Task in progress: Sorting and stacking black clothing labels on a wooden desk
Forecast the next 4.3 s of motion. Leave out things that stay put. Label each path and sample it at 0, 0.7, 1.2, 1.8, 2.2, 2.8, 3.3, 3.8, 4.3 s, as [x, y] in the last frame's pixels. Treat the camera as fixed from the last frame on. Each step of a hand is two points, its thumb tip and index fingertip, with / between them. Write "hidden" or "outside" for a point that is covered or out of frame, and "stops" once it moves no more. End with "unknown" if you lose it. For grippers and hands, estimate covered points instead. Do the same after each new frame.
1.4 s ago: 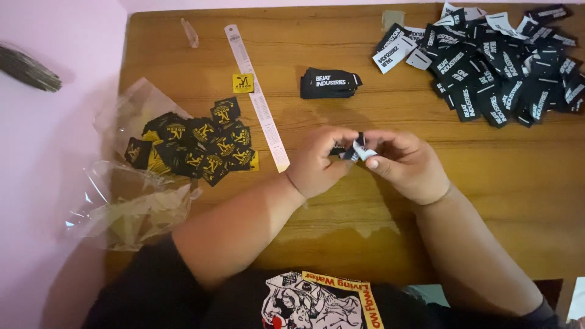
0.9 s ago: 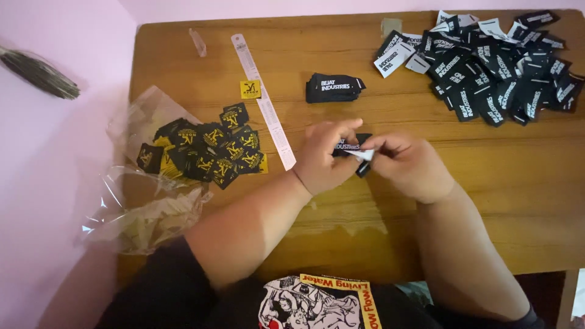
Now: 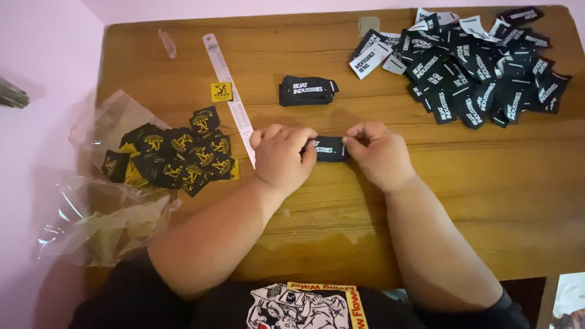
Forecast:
black clothing label with white text: [442, 104] [442, 104] [442, 104] [442, 104] [438, 99] [415, 120] [379, 130] [336, 150] [323, 146]
left hand: [311, 145]/[313, 139] [325, 158]/[325, 148] [311, 159]/[308, 149] [304, 159]/[304, 146] [306, 165]/[311, 121] [310, 167]/[312, 119] [327, 169]/[326, 130] [311, 142]/[317, 147] [291, 134]/[305, 136]
right hand: [348, 142]/[351, 135] [337, 162]/[333, 147] [338, 162]/[335, 151] [338, 160]/[336, 145] [410, 120]/[437, 105] [411, 126]/[423, 113] [366, 137]/[382, 137] [341, 150]/[341, 144] [345, 152]/[336, 142]

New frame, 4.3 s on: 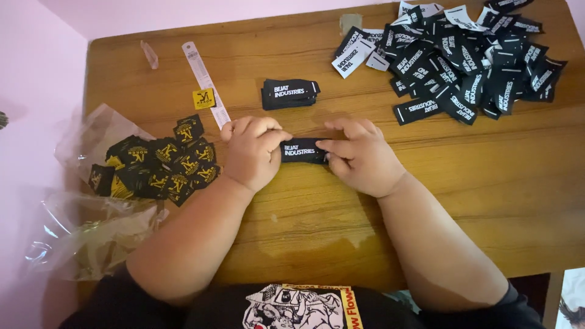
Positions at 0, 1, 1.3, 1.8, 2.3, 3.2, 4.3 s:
black clothing label with white text: [417, 111] [417, 111] [394, 107] [359, 103] stops
black clothing label with white text: hidden hidden [416, 97] [368, 118] [366, 111] [312, 159] [308, 148]
left hand: [273, 138]/[287, 140] [301, 166]/[307, 146] [303, 165]/[306, 141] [303, 163]/[304, 140] [304, 161]/[304, 131] [300, 169]/[305, 138] [292, 151]/[296, 147]
right hand: [330, 154]/[320, 144] [332, 135]/[340, 117] [356, 137]/[370, 115] [364, 130]/[375, 114] [365, 120]/[363, 111] [327, 164]/[320, 158] [325, 146]/[323, 133]

